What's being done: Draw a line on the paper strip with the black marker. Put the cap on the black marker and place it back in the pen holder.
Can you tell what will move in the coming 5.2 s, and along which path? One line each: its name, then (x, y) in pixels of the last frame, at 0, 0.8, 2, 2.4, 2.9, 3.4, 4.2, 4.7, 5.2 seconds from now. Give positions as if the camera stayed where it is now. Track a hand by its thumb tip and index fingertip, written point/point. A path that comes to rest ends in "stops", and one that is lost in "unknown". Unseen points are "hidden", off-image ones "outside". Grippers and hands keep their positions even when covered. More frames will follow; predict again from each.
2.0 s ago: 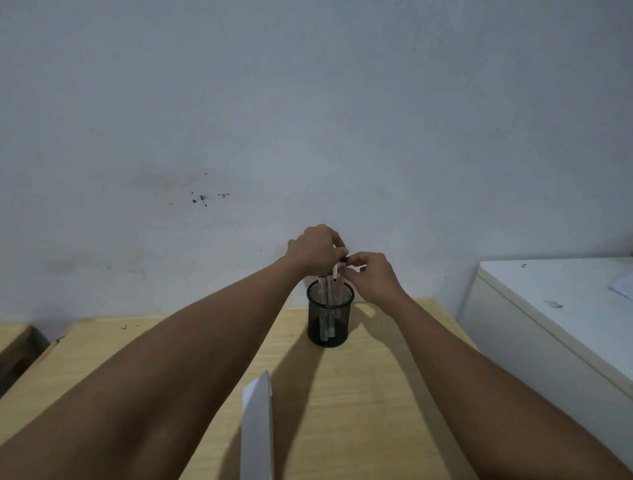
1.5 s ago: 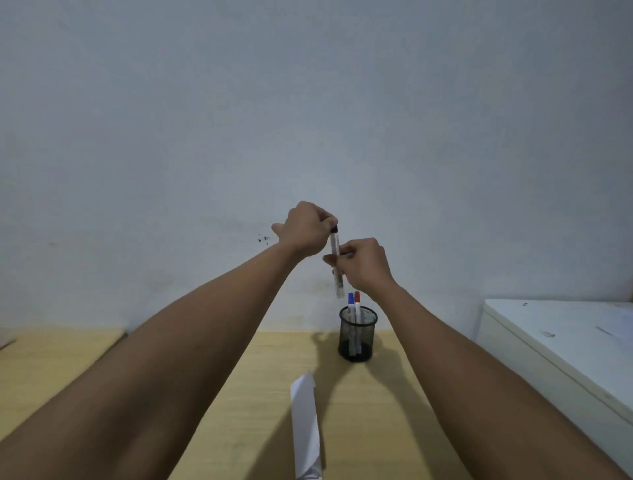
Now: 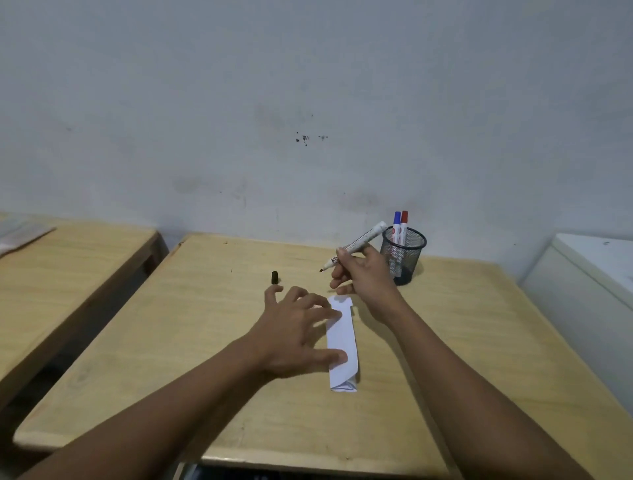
black marker: (354, 246) (358, 268) (355, 274) (352, 274) (352, 274) (349, 275) (391, 249) (404, 212) (416, 180)
black marker cap: (275, 277) (275, 277) (275, 277) (275, 277) (275, 277) (275, 277) (312, 251) (346, 226) (377, 188)
left hand: (345, 351)/(340, 310) (349, 367)/(344, 326) (347, 367)/(334, 320) (349, 374)/(327, 312) (348, 374)/(327, 312) (348, 374)/(327, 313) (285, 270)/(284, 277) (348, 237)/(344, 227) (383, 194)/(383, 186)
right hand: (338, 249)/(339, 257) (340, 269)/(341, 278) (332, 280)/(335, 293) (329, 281)/(332, 290) (331, 283)/(332, 291) (329, 288)/(331, 297) (368, 247)/(364, 260) (370, 210)/(366, 224) (408, 199)/(427, 193)

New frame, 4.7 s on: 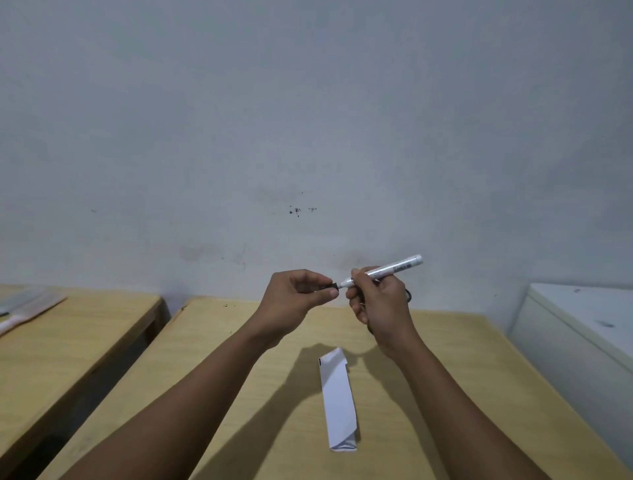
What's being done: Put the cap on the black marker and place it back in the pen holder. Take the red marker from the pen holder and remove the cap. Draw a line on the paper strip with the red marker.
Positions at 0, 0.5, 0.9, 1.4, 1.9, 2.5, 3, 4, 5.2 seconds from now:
black marker: (380, 272) (388, 245) (417, 255) (402, 292) (390, 296) stops
black marker cap: (332, 286) (355, 253) (424, 237) (402, 273) hidden hidden (391, 275) stops
red marker: (388, 296) (388, 296) (388, 296) (391, 296) (397, 250) (345, 255) (333, 277) (362, 322) (349, 331)
red marker cap: (388, 274) (388, 274) (388, 274) (389, 253) (390, 228) (309, 244) (290, 265) (283, 341) (283, 341)
left hand: (334, 295)/(331, 287) (362, 257)/(362, 251) (395, 242)/(382, 236) (392, 269)/(388, 267) (392, 219)/(393, 218) (309, 236)/(313, 245) (288, 253)/(291, 263) (336, 387)/(329, 360) (342, 416)/(339, 381)
right hand: (352, 271)/(349, 283) (384, 260)/(399, 255) (414, 249)/(417, 246) (404, 278)/(398, 263) (397, 256)/(399, 244) (340, 251)/(339, 247) (319, 279)/(319, 267) (344, 320)/(347, 326) (327, 335)/(329, 348)

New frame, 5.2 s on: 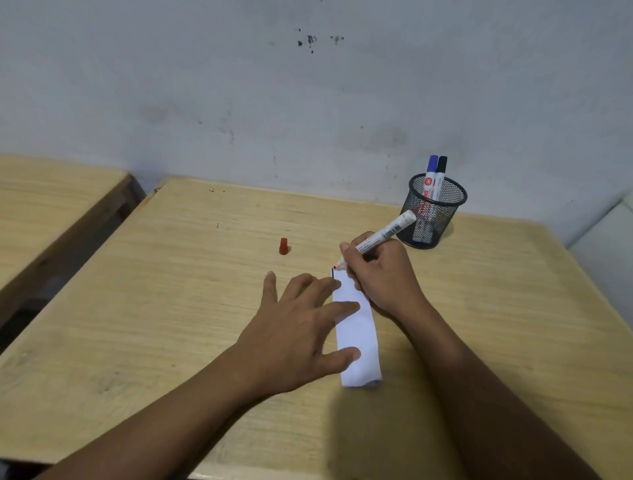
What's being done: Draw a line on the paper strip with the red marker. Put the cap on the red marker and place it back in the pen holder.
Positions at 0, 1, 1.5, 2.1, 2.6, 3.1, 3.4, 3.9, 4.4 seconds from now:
red marker: (376, 239) (373, 239) (373, 240) (419, 215) (454, 178) (500, 143) (502, 103) (484, 148) (445, 196)
red marker cap: (284, 245) (284, 245) (284, 245) (284, 245) (355, 183) (409, 173) (447, 119) (509, 111) (453, 163)
left hand: (358, 348)/(356, 301) (364, 367)/(355, 298) (364, 368)/(354, 299) (300, 238)/(290, 225) (349, 192)/(354, 181) (404, 180)/(410, 163) (451, 117)/(450, 106) (464, 127)/(447, 123) (431, 161)/(427, 153)
right hand: (345, 242)/(344, 257) (342, 243)/(342, 262) (342, 248)/(343, 266) (382, 208)/(379, 221) (419, 158)/(401, 188) (456, 123)/(433, 170) (454, 144)/(483, 122) (484, 133)/(509, 94) (453, 171)/(453, 150)

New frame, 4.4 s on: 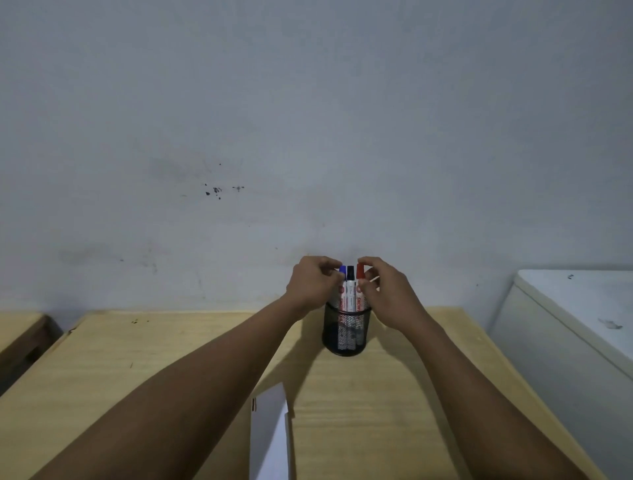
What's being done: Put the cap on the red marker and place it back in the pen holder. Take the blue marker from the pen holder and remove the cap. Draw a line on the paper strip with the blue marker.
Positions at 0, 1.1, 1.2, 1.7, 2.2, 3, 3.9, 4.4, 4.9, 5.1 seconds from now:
red marker: (359, 301) hidden hidden (344, 303) stops
red marker cap: (360, 270) hidden hidden (345, 270) stops
blue marker: (342, 303) (255, 279) (248, 285) (285, 333) (306, 349) (301, 364) (296, 365) (296, 365) (326, 355) (323, 344)
blue marker cap: (342, 270) (197, 265) (192, 265) (190, 345) (201, 376) (198, 383) stops
left hand: (339, 272)/(337, 263) (204, 253)/(212, 264) (199, 253)/(203, 266) (201, 341)/(194, 345) (209, 376)/(202, 354) outside/(277, 442) outside/(274, 442) outside/(274, 443) (249, 460)/(249, 411) (216, 376)/(209, 357)
right hand: (360, 278)/(357, 259) (225, 272)/(229, 265) (220, 280)/(225, 268) (260, 336)/(268, 325) (286, 346)/(288, 342) (270, 371)/(277, 381) (265, 377)/(265, 391) (267, 378)/(268, 399) (296, 355)/(294, 373) (294, 343)/(290, 356)

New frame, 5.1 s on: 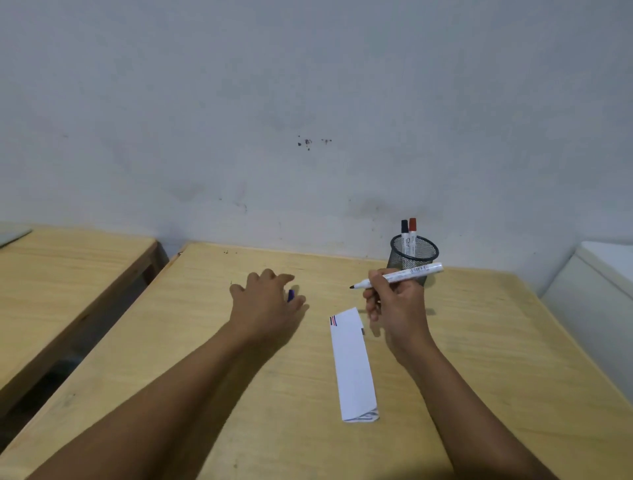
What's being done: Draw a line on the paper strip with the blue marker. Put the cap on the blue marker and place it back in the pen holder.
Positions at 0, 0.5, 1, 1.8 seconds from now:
blue marker: (398, 276) (402, 232) (449, 205) (446, 201)
blue marker cap: (291, 295) (334, 246) (380, 226) (454, 176)
left hand: (304, 294)/(294, 281) (337, 253)/(335, 247) (382, 233)/(384, 223) (426, 194)/(422, 174)
right hand: (371, 273)/(369, 283) (374, 222)/(363, 244) (409, 193)/(392, 221) (446, 192)/(449, 185)

